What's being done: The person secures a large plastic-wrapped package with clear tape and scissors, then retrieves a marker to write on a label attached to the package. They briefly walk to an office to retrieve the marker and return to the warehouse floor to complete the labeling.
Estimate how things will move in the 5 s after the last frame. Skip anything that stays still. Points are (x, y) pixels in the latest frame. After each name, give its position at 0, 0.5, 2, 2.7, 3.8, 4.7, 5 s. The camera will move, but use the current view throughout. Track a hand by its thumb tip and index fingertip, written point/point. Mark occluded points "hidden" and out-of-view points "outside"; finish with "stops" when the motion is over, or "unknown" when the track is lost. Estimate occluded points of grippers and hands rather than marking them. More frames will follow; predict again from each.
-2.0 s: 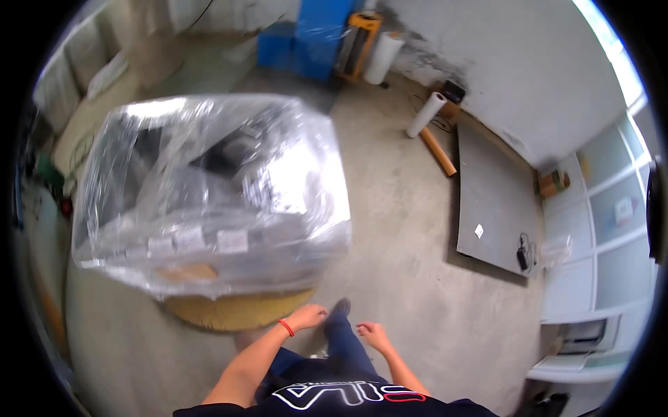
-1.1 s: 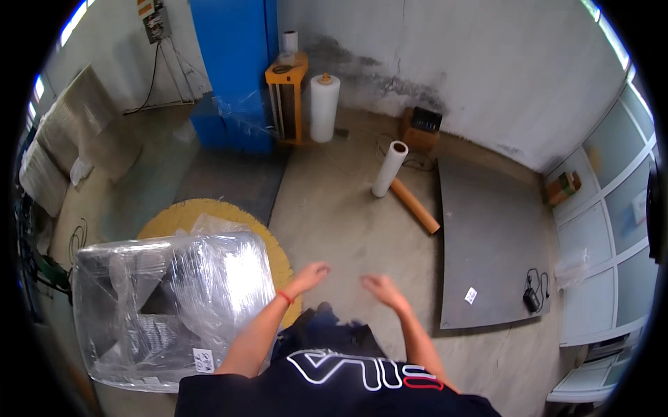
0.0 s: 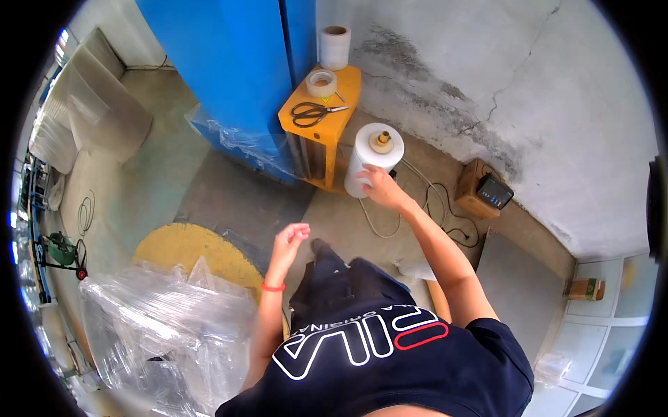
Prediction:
roll of clear packing tape: (322, 82) (322, 82) (312, 335) (327, 404) (283, 147) (291, 108) (287, 110)
left hand: (302, 232)/(307, 227) (278, 183)/(282, 179) (324, 338)/(287, 346) (347, 410)/outside (280, 157)/(264, 157) (273, 109)/(272, 106) (274, 110)/(265, 107)
right hand: (362, 186)/(358, 177) (331, 111)/(331, 96) (323, 332)/(311, 344) (353, 399)/(338, 398) (295, 167)/(287, 163) (292, 116)/(292, 115) (283, 125)/(286, 121)

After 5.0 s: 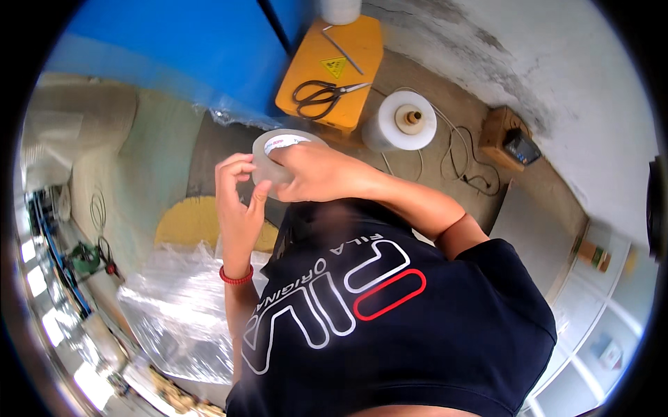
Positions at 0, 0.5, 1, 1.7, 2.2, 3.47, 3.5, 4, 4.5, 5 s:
roll of clear packing tape: (284, 158) (284, 162) (290, 157) (348, 128) (370, 57) (341, 26) (341, 26) (342, 41) (340, 51) (340, 51)
black-handled scissors: (326, 96) (326, 96) (326, 96) (326, 96) (326, 96) (326, 96) (326, 96) (326, 96) (326, 95) (340, 68)
strip of clear tape: hidden hidden hidden (274, 142) (256, 113) (244, 97) (244, 98) (254, 112) (258, 123) (262, 123)
left hand: (266, 174)/(251, 165) (258, 161)/(258, 155) (231, 142)/(234, 145) (226, 144)/(225, 145) (179, 156)/(180, 154) (158, 167)/(158, 167) (160, 169)/(160, 169) (194, 181)/(191, 178) (197, 183)/(193, 179) (203, 186)/(200, 181)
right hand: (284, 189)/(287, 170) (275, 189)/(284, 168) (314, 185)/(309, 156) (372, 141)/(357, 139) (347, 70)/(354, 58) (332, 40)/(343, 28) (330, 40)/(341, 28) (327, 54)/(334, 43) (312, 106)/(303, 100) (328, 64)/(332, 57)

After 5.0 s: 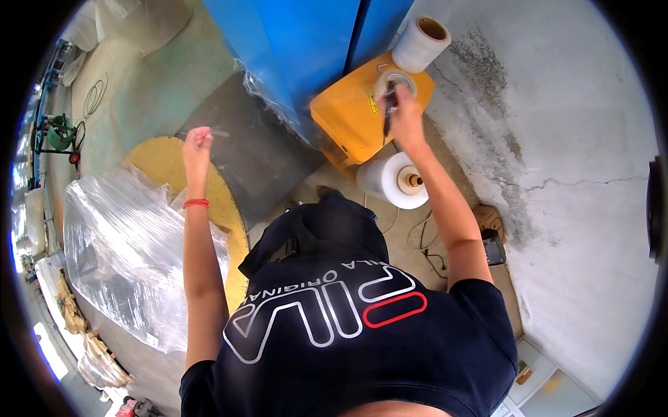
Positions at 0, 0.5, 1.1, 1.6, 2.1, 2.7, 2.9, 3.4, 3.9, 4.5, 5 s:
black-handled scissors: (389, 109) (401, 65) (389, 52) (377, 65) (378, 68) (336, 107) (333, 118) (329, 108) (324, 132) (324, 132) hidden
strip of clear tape: (290, 113) (293, 117) (291, 123) (285, 123) (283, 124) hidden hidden hidden (218, 398) (228, 415) outside
left hand: (208, 135)/(207, 129) (209, 143)/(209, 137) (207, 152)/(206, 147) (204, 155)/(204, 151) (202, 157)/(201, 153) (130, 220)/(127, 236) (143, 245)/(142, 262) (159, 308)/(160, 320) (207, 404)/(213, 411) outside outside
right hand: (381, 99)/(388, 96) (398, 60)/(400, 32) (383, 52)/(371, 22) (367, 64)/(355, 42) (365, 53)/(356, 53) (332, 112)/(322, 110) (321, 132)/(315, 129) (332, 123)/(322, 123) (261, 305)/(248, 300) (232, 407)/(222, 406) (217, 409)/(220, 408)

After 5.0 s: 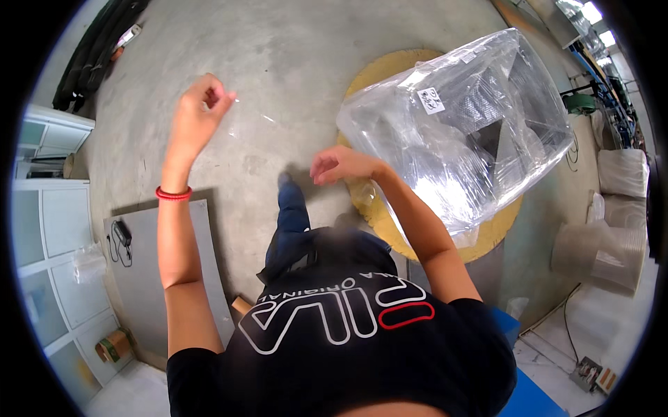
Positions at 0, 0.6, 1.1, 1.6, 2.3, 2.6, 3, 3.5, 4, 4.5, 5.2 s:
strip of clear tape: (266, 120) (303, 9) outside outside outside (465, 31) (461, 46) (459, 44) (461, 44) (457, 46) (457, 51)
left hand: (230, 93)/(217, 99) outside outside outside outside (477, 17)/(480, 18) (476, 40)/(478, 41) (474, 40)/(476, 39) (475, 36)/(477, 38) (478, 38)/(479, 39) (480, 44)/(481, 45)
right hand: (320, 179)/(314, 176) (371, 70)/(369, 66) (425, 56)/(428, 53) outside (431, 15)/(433, 17) (440, 48)/(443, 49) (439, 55)/(440, 56) (442, 54)/(445, 56) (453, 54)/(460, 55) (450, 53)/(452, 57) (445, 61)/(444, 63)

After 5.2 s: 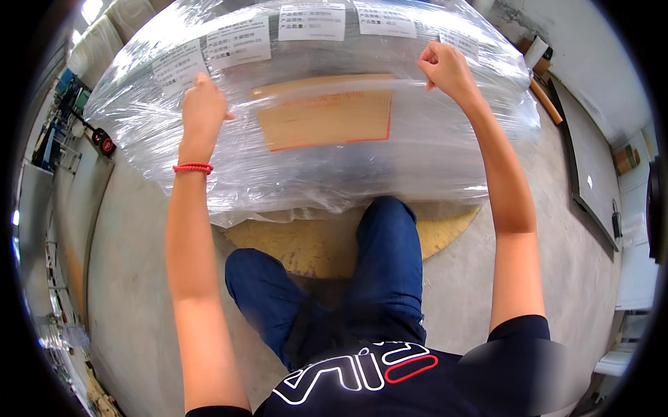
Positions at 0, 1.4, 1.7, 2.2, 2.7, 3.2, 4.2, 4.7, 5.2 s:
left hand: (218, 88)/(212, 90) (230, 96)/(216, 94) (229, 93)/(213, 94) (227, 95)/(211, 103) (215, 97)/(206, 92) (280, 113)/(267, 107) (271, 137)/(274, 115) (275, 118)/(274, 98) (265, 92)/(262, 90)
right hand: (420, 62)/(425, 64) (406, 74)/(416, 67) (403, 73)/(414, 68) (407, 65)/(419, 65) (415, 65)/(413, 63) (366, 57)/(367, 55) (287, 83)/(271, 79) (306, 88)/(285, 87) (374, 68)/(384, 83)

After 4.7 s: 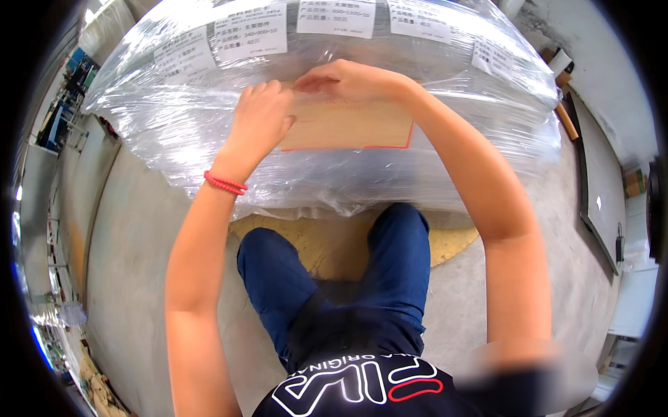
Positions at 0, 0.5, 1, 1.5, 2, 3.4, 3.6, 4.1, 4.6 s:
strip of clear tape: (339, 89) (347, 78) (343, 72) (371, 77) (371, 70) (312, 91) (309, 94) (305, 91) (307, 88)
left hand: (289, 116)/(290, 95) (280, 86)/(277, 84) (256, 84)/(247, 83) (333, 79)/(324, 68) (433, 62)/(416, 83) (227, 129)/(259, 102) (219, 131)/(257, 106) (216, 127)/(255, 106) (239, 108)/(236, 100)
right hand: (327, 86)/(303, 83) (402, 70)/(411, 87) (413, 67)/(438, 89) (447, 103)/(447, 98) (460, 88)/(457, 82) (260, 83)/(260, 87) (262, 82)/(262, 86) (241, 80)/(227, 82) (236, 78)/(233, 87)

